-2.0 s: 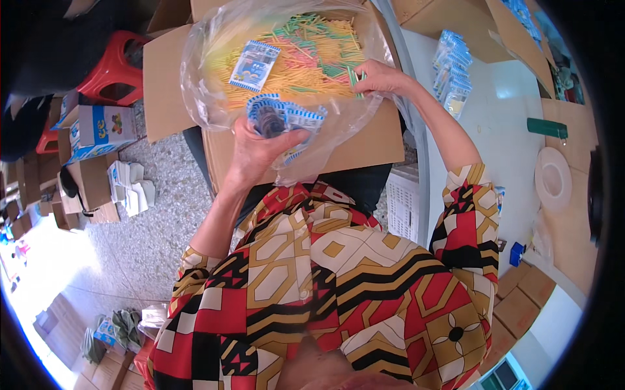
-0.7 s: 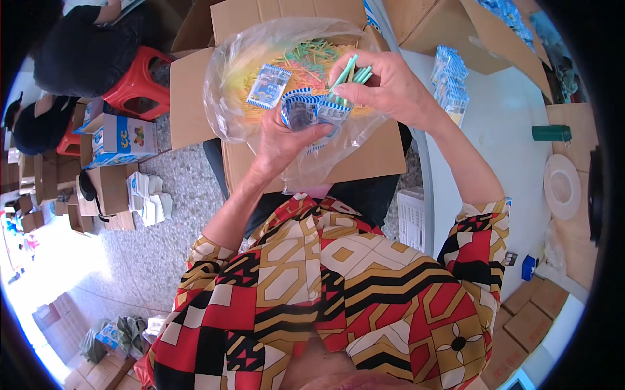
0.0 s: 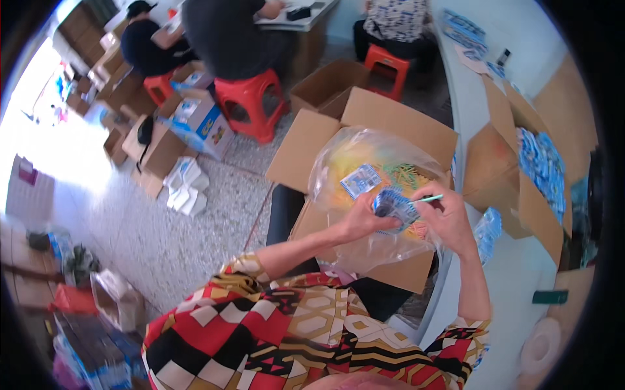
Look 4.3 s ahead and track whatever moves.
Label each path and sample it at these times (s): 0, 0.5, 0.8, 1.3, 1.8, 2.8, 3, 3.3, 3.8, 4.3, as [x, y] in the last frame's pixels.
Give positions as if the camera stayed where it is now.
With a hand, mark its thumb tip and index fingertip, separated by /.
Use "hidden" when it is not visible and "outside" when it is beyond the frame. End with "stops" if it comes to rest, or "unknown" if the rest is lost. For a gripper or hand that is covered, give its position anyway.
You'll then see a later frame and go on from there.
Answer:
stack of blue-and-white pouches: [388, 204] [396, 195] [399, 193] [391, 182] [397, 186] [391, 188] stops
blue-and-white pouch: [406, 212] [408, 203] [411, 204] [408, 198] [411, 212] [414, 207] [418, 208] [414, 207] [423, 212] [425, 216]
bunch of green sticks: [426, 200] [424, 199] [421, 198] [409, 195] [412, 198] [416, 203] [413, 206] [403, 210] [409, 215] [404, 215]
left hand: [398, 225]/[401, 207] [408, 216]/[410, 199] [410, 215]/[410, 201] [405, 203]/[408, 189] [407, 204]/[409, 194] [404, 205]/[407, 189] [405, 202]/[408, 188] [402, 197]/[405, 187] [407, 200]/[408, 192] [403, 198]/[405, 187]
right hand: [416, 209]/[417, 205] [422, 197]/[423, 193] [425, 195]/[422, 179] [434, 179]/[432, 162] [411, 187]/[419, 176] [428, 197]/[427, 187] [436, 193]/[437, 178] [431, 199]/[433, 184] [437, 201]/[437, 194] [414, 220]/[424, 198]

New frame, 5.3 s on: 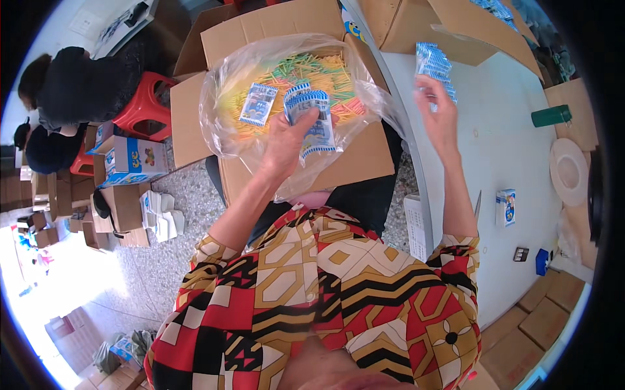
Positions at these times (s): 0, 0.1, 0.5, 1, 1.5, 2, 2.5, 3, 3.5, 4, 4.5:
stack of blue-and-white pouches: [311, 119] [309, 119] [293, 120] [281, 121] [276, 127] [279, 146] [291, 145] [289, 146] [302, 160] [292, 156] [266, 149]
left hand: [315, 112]/[322, 106] [317, 114]/[323, 109] [309, 126]/[306, 110] [304, 132]/[296, 111] [297, 139]/[292, 121] [301, 156]/[295, 142] [311, 160]/[305, 139] [310, 158]/[307, 144] [315, 176]/[316, 168] [305, 167]/[305, 159] [285, 158]/[279, 143]
right hand: [419, 95]/[421, 80] [376, 100]/[375, 86] [313, 110]/[316, 102] [304, 125]/[308, 115] [309, 131]/[304, 106] [304, 156]/[294, 146] [319, 146]/[309, 130] [321, 150]/[315, 142] [325, 171]/[323, 166] [312, 169]/[309, 163] [339, 72]/[339, 70]

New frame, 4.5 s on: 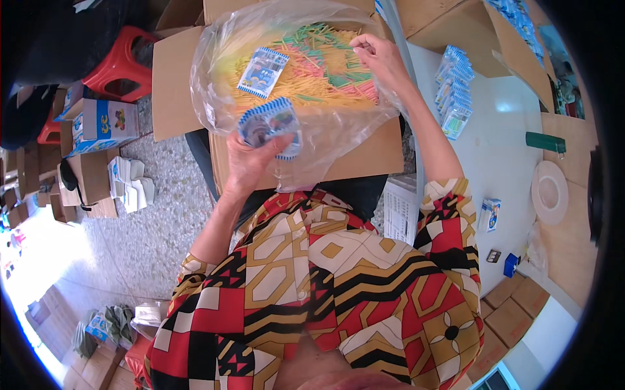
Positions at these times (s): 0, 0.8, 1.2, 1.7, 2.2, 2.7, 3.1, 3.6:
stack of blue-and-white pouches: [268, 126] [261, 121] [264, 123] [269, 123] [286, 118] [282, 112] [282, 106] [289, 104]
bunch of pink sticks: hidden hidden hidden [363, 91] [348, 80] [316, 101] stops
left hand: [290, 138]/[284, 120] [284, 131]/[275, 111] [286, 134]/[277, 114] [292, 136]/[285, 117] [300, 132]/[299, 116] [302, 126]/[300, 113] [309, 117]/[304, 102] [316, 119]/[313, 109]
right hand: [355, 50]/[354, 48] [369, 83]/[360, 78] [368, 88]/[356, 82] [362, 100]/[368, 100] [334, 93]/[331, 87] [312, 114]/[308, 104] [338, 90]/[319, 74] [337, 103]/[333, 87]

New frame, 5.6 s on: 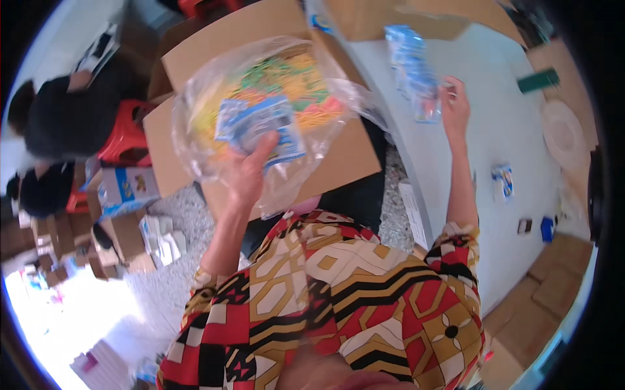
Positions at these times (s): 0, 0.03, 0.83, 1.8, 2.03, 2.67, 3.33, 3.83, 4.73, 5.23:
stack of blue-and-white pouches: [265, 128] [266, 129] [257, 140] [225, 151] [225, 152] [227, 154] [230, 153] [236, 151] [243, 148] [236, 145]
blue-and-white pouch: hidden hidden hidden [240, 147] [240, 148] [241, 148] [245, 149] [248, 147] [255, 148] [253, 143]
bunch of pink and yellow sticks: hidden hidden hidden hidden hidden hidden [316, 97] [258, 94] [236, 130] [249, 123]
left hand: [265, 138]/[259, 123] [269, 136]/[263, 121] [268, 143]/[268, 128] [252, 154]/[240, 138] unknown
right hand: [435, 86]/[436, 79] [432, 86]/[433, 78] [277, 120]/[278, 110] [294, 99]/[287, 85] [318, 89]/[313, 85] [335, 99]/[333, 98] [325, 98]/[330, 98] [290, 86]/[288, 88] [259, 133]/[257, 126] [280, 98]/[260, 78]

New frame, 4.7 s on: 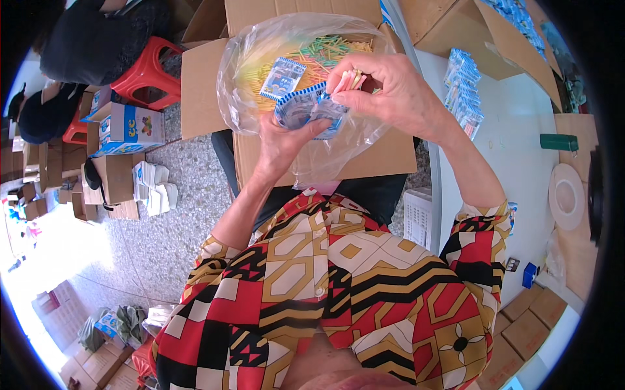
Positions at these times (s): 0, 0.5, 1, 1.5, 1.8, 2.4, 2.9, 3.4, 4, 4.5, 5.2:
stack of blue-and-white pouches: [300, 109] [297, 103] [309, 100] [312, 104] [320, 101] [313, 108] [306, 107] [300, 109] [273, 108] stops
blue-and-white pouch: [330, 111] [337, 105] [396, 90] [477, 132] [466, 132] stops
blue-and-white pouch: hidden hidden hidden hidden hidden hidden hidden [326, 106] [299, 105] stops
bunch of pink and yellow sticks: [349, 83] [340, 84] [386, 101] [469, 135] stops
left hand: [326, 122]/[321, 103] [330, 116]/[321, 89] [324, 111]/[317, 88] [317, 108]/[314, 91] [327, 108]/[323, 91] [329, 116]/[326, 100] [323, 120]/[317, 101] [323, 122]/[318, 106] [303, 116]/[294, 98] stops
right hand: [340, 98]/[339, 90] [371, 74]/[356, 47] [405, 85]/[396, 77] [475, 124]/[472, 118] [476, 121]/[478, 114] [341, 102]/[346, 96] [341, 102]/[338, 79] [351, 111]/[347, 95] [382, 91]/[377, 84] [371, 87]/[369, 79] [367, 88]/[368, 85]

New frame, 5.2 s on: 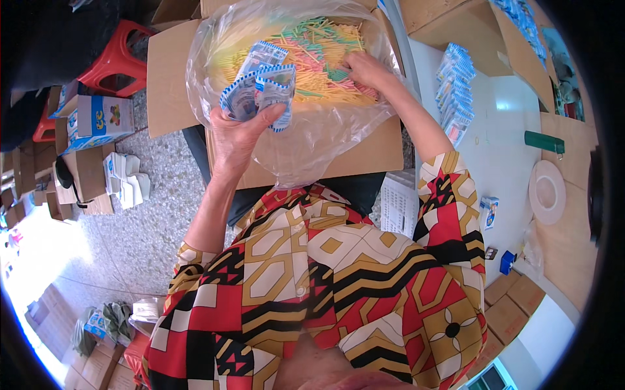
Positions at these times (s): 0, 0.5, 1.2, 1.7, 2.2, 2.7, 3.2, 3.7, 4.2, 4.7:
stack of blue-and-white pouches: [246, 98] [250, 99] [255, 100] [274, 103] [282, 104] [277, 100] [275, 96] [284, 92] [297, 95] [306, 100]
blue-and-white pouch: [276, 94] [281, 96] [288, 99] [308, 103] [308, 105] [306, 102] [312, 104] [411, 93] [444, 128] [458, 138]
bunch of green sticks with a yellow one: hidden hidden [357, 73] [375, 43] [334, 76] [319, 82] [324, 76] [401, 103] [441, 130] [457, 140]
right hand: [347, 72]/[349, 68] [353, 73]/[351, 66] [353, 76]/[354, 74] [361, 50]/[354, 42] [322, 86]/[320, 76] [319, 89]/[311, 75] [347, 80]/[334, 62] [438, 85]/[433, 74] [458, 122]/[459, 116] [375, 91]/[372, 78]

